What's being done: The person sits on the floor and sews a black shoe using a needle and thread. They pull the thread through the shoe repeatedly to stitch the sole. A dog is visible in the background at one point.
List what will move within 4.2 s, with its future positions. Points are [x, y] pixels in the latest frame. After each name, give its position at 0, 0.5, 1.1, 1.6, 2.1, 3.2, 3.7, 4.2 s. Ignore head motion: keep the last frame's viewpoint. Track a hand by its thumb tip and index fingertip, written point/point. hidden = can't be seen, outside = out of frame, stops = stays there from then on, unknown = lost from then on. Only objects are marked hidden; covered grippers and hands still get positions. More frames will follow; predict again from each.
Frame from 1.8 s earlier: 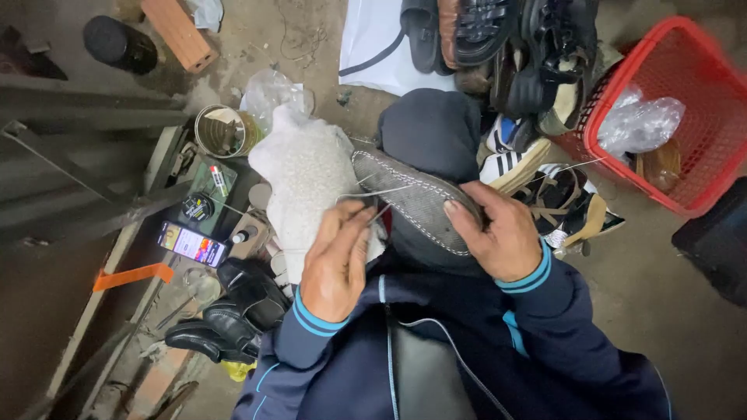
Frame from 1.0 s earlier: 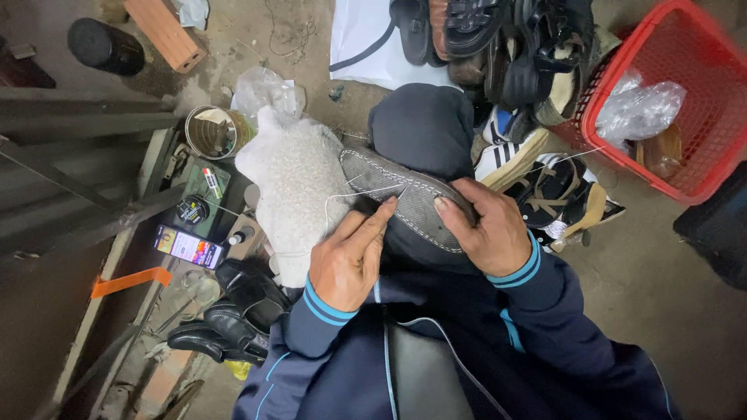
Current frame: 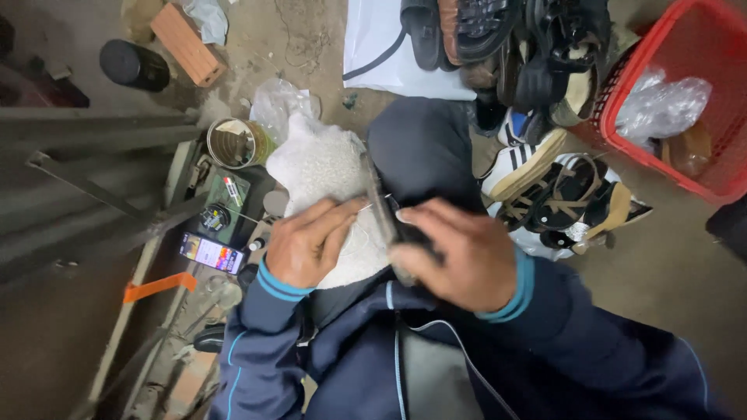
dark shoe with white-stitched sole: [383, 212] [380, 225] [382, 223] [378, 225] [378, 225] [407, 207] [408, 200] [410, 198]
wooden-handled stitching awl: [356, 211] [353, 208] [321, 229] [296, 245] [303, 258] [367, 219] [173, 349] [235, 354]
white sewing thread: [389, 201] [392, 210] [392, 211] [391, 213] [387, 227] [379, 193] [288, 265] [343, 232]
left hand: [346, 215]/[368, 206] [357, 217]/[362, 216] [362, 214]/[359, 225] [329, 244]/[294, 261] [333, 238]/[334, 250] [378, 199]/[376, 203] [168, 343]/[194, 346] [240, 335]/[231, 343]
right hand: [394, 250]/[402, 220] [401, 211]/[401, 210] [402, 216]/[384, 199] [410, 224]/[396, 202] [417, 297]/[426, 294] [422, 224]/[451, 245] [422, 224]/[449, 229] [427, 220]/[452, 227]

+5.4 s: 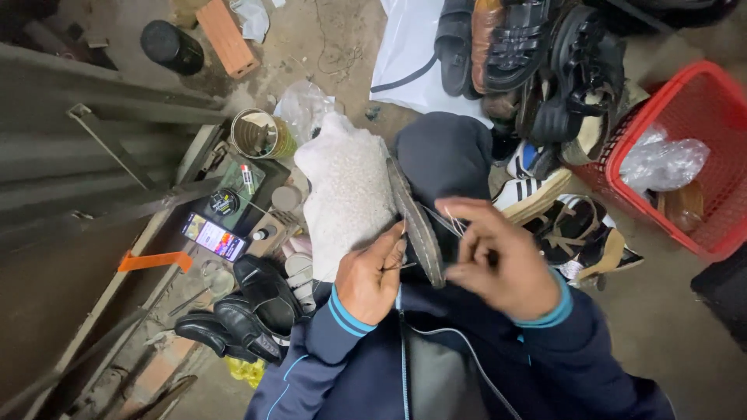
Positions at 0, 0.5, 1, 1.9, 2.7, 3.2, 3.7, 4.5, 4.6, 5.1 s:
dark shoe with white-stitched sole: [417, 222] [435, 214] [443, 210] [440, 209] [405, 221] [408, 222] [405, 224] [388, 230] stops
wooden-handled stitching awl: [385, 268] [405, 222] [430, 213] [409, 218] hidden hidden hidden [360, 239] [380, 236] [366, 237]
white sewing thread: [451, 223] [419, 198] [419, 198] [419, 198] [430, 204] [419, 227] [412, 231] [402, 237] [397, 230] [391, 259]
left hand: [401, 241]/[409, 220] [408, 235]/[411, 205] [422, 235]/[434, 216] [397, 232]/[420, 218] [390, 218]/[394, 216] [391, 220]/[397, 220] [405, 224]/[396, 222] [378, 229]/[354, 197] [387, 223]/[382, 210] [383, 225]/[386, 221]
right hand: [457, 267]/[457, 211] [461, 227]/[467, 232] [489, 211]/[484, 221] [453, 237]/[470, 226] [464, 200]/[470, 175] [462, 223]/[457, 217] [448, 229]/[436, 199] [463, 240]/[455, 233] [472, 243]/[463, 237] [460, 275]/[446, 247]

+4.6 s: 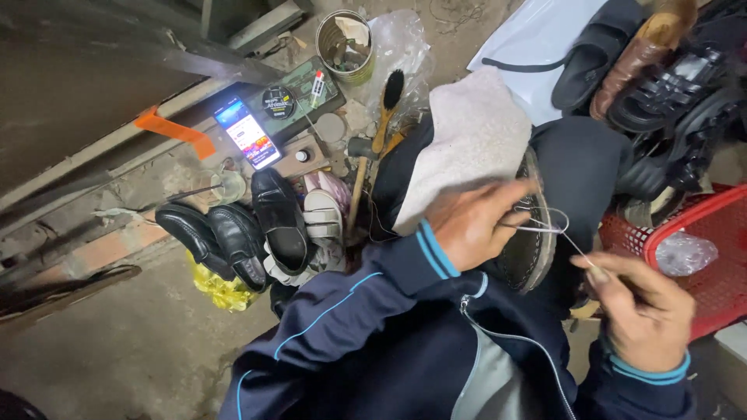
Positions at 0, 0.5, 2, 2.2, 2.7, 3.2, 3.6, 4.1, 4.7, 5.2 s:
dark shoe with white-stitched sole: [529, 222] [529, 222] [544, 214] [544, 214] [572, 214] [567, 203] [563, 204] [545, 208] [553, 214] [572, 212]
wooden-handled stitching awl: [504, 223] [490, 217] [510, 281] [512, 295] [554, 230] [556, 233] [556, 224] [473, 214] [477, 209] [198, 264]
white sewing thread: [560, 230] [555, 257] [512, 228] [506, 226] [550, 195] [550, 182] [547, 185] [501, 190] [544, 200] [364, 233]
left hand: [520, 213]/[522, 198] [520, 214]/[528, 211] [514, 260]/[502, 260] [525, 272]/[500, 272] [530, 212]/[531, 202] [536, 203]/[541, 197] [534, 207]/[538, 197] [494, 227]/[484, 224] [494, 222]/[499, 219] [190, 240]/[194, 259]
right hand: [593, 267]/[582, 257] [579, 294]/[575, 263] [567, 250]/[567, 240] [568, 255]/[568, 240] [612, 263]/[615, 237] [603, 252]/[613, 221] [597, 250]/[601, 235] [547, 248]/[571, 239] [570, 252]/[581, 226] [592, 245]/[584, 231]

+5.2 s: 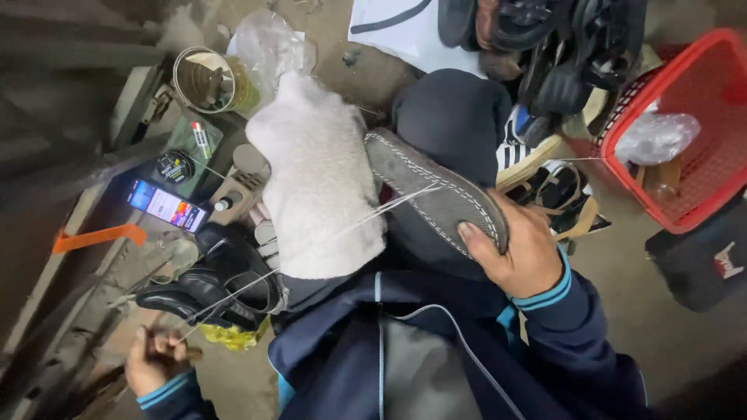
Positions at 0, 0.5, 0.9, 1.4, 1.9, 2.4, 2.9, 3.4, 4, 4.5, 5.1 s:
dark shoe with white-stitched sole: [437, 196] [427, 198] [427, 203] [423, 202] [424, 208] [424, 209] [438, 200] [437, 199] [437, 199] [441, 199] [414, 206]
wooden-handled stitching awl: [161, 346] [210, 290] [380, 258] [394, 269] [398, 272] [398, 268] [407, 228] [435, 218] [449, 220] [448, 221] [400, 212]
white sewing thread: [315, 249] [356, 225] [431, 215] [434, 223] [524, 225] [493, 255] [449, 208] stops
left hand: [143, 330]/[156, 344] [222, 269]/[220, 262] [406, 229]/[412, 221] [419, 243]/[423, 222] [420, 241]/[423, 214] [419, 236]/[428, 216] [416, 230]/[423, 201] [425, 241]/[442, 208] [436, 246]/[456, 221] [431, 246]/[453, 224] [376, 219]/[410, 209]
right hand: [466, 225]/[466, 205] [451, 236]/[461, 221] [448, 241]/[453, 217] [455, 268]/[462, 226] [670, 214]/[636, 234] [449, 293]/[461, 237] [473, 230]/[480, 212] [482, 223]/[483, 214] [482, 224]/[486, 213] [477, 228]/[482, 215] [411, 256]/[434, 214]

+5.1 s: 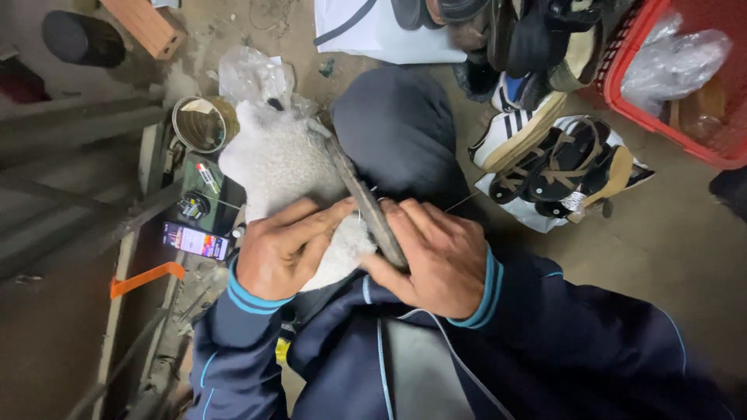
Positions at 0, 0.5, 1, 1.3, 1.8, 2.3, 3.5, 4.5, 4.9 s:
dark shoe with white-stitched sole: [366, 201] [348, 216] [350, 215] [345, 220] [343, 223] [343, 223] [343, 223] [391, 189] [389, 191]
wooden-handled stitching awl: [348, 210] [333, 216] [320, 221] [313, 224] [283, 256] [309, 243] [323, 226] [219, 361] [254, 263]
white sewing thread: [460, 203] [357, 206] [350, 202] [351, 211] [365, 216] [371, 218] [351, 230] [337, 232] [333, 219]
left hand: [326, 221]/[356, 205] [319, 221]/[324, 215] [328, 219]/[332, 214] [338, 233]/[306, 224] [310, 239]/[299, 261] [331, 228]/[323, 225] [337, 213]/[337, 206] [228, 343]/[235, 361] [262, 243]/[260, 234]
right hand: [363, 251]/[381, 205] [374, 213]/[379, 206] [369, 203]/[350, 193] [365, 214]/[342, 182] [398, 227]/[375, 221] [372, 396]/[361, 393] [353, 291]/[358, 219] [414, 221]/[414, 196] [414, 226]/[413, 197]

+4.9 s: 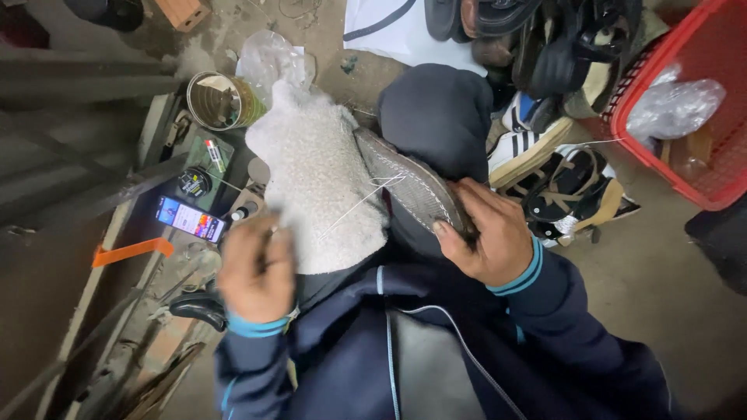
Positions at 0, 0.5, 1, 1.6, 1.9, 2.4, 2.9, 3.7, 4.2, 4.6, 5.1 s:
dark shoe with white-stitched sole: [414, 187] [410, 186] [408, 188] [412, 184] [421, 181] [418, 180] [417, 181] [395, 199] [381, 209] stops
wooden-handled stitching awl: [268, 243] [386, 246] [394, 247] [400, 243] [381, 208] [411, 201] [409, 199] [364, 199] [319, 217] stops
white sewing thread: [355, 208] [383, 188] [457, 206] [425, 192] [412, 187] [412, 187] [412, 187] [413, 201] [393, 198] [442, 216] [462, 210]
left hand: [280, 223]/[278, 215] [402, 214]/[407, 198] [407, 218]/[408, 193] [415, 209]/[421, 190] [385, 219]/[398, 198] [408, 226]/[422, 196] [404, 225]/[420, 201] [359, 209]/[378, 196] [212, 247]/[209, 234] [213, 288]/[171, 295] [216, 271]/[176, 281]
right hand: [438, 223]/[437, 195] [435, 238]/[445, 203] [504, 221]/[496, 190] [444, 227]/[451, 196] [462, 206]/[467, 189] [457, 197]/[465, 185] [456, 198]/[466, 192] [437, 206]/[447, 203] [431, 202]/[432, 175] [516, 233]/[496, 208] [582, 237]/[568, 248]

